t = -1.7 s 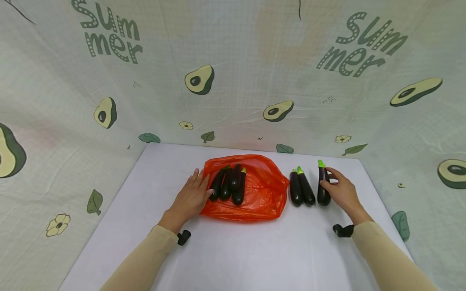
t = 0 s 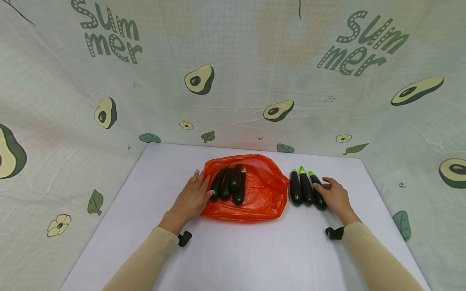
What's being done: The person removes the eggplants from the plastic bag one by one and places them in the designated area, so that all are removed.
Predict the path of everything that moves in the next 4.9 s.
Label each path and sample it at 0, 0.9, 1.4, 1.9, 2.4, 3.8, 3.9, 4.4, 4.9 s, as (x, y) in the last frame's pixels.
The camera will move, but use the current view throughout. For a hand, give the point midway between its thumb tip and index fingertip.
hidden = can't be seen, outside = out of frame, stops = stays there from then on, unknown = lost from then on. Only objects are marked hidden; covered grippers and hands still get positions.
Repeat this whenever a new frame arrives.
dark purple eggplant with green stem: (240, 188) (240, 188) (240, 188) (240, 188) (240, 188) (253, 189) stops
right hand: (324, 182) (321, 173) (300, 166) (266, 171) (245, 184) (261, 179) (261, 178) stops

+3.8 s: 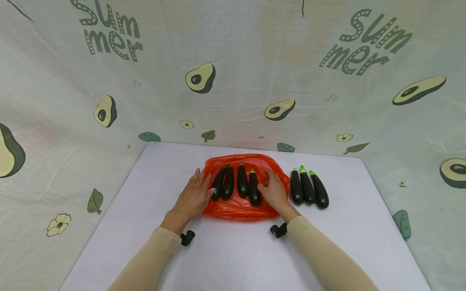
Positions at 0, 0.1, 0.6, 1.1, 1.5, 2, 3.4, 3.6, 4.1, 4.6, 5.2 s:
dark purple eggplant with green stem: (254, 188) (254, 188) (256, 189) (257, 187) (259, 182) (261, 181) (274, 179) (277, 178) (283, 176) (290, 175) (302, 176)
right hand: (262, 178) (261, 177) (257, 177) (258, 178) (262, 174) (266, 173) (279, 171) (283, 170) (290, 169) (297, 168) (309, 167)

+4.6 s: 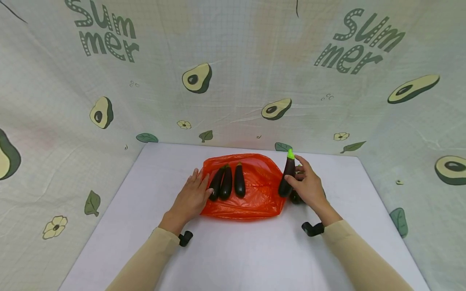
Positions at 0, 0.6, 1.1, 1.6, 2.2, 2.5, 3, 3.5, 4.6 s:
dark purple eggplant with green stem: (288, 174) (300, 174) (311, 175) (324, 176) (337, 180) (338, 181) (337, 186) (334, 191) (329, 192)
right hand: (294, 167) (306, 165) (318, 166) (332, 167) (346, 172) (347, 173) (344, 177) (340, 181) (334, 182)

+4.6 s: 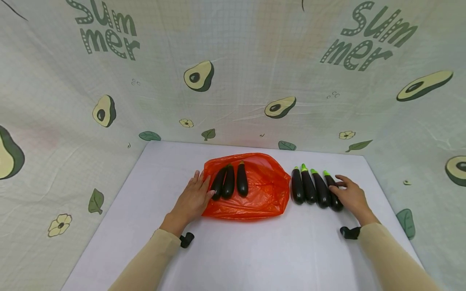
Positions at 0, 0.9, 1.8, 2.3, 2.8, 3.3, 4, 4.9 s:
right hand: (339, 181) (342, 179) (315, 166) (279, 161) (252, 168) (246, 170) (244, 170) (251, 171)

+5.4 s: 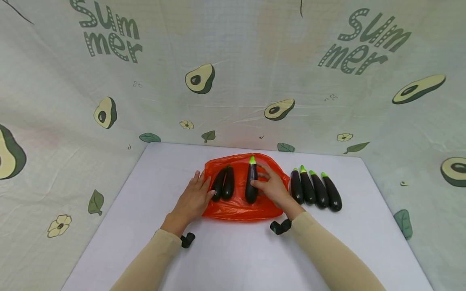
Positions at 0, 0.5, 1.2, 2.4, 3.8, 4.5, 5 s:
dark purple eggplant with green stem: (252, 181) (259, 180) (272, 181) (302, 192) (311, 235) (311, 232) (310, 231)
right hand: (255, 173) (262, 172) (277, 173) (308, 184) (312, 224) (312, 221) (313, 220)

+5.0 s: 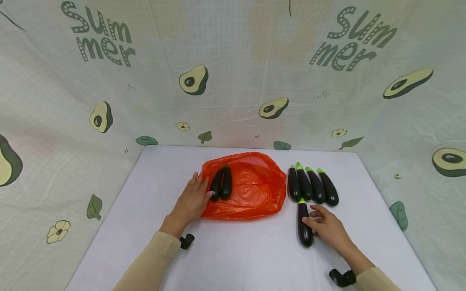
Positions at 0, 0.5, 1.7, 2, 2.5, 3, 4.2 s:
dark purple eggplant with green stem: (304, 224) (297, 209) stops
right hand: (311, 215) (311, 207) (262, 175) (246, 171) (233, 173) (229, 173) (233, 171)

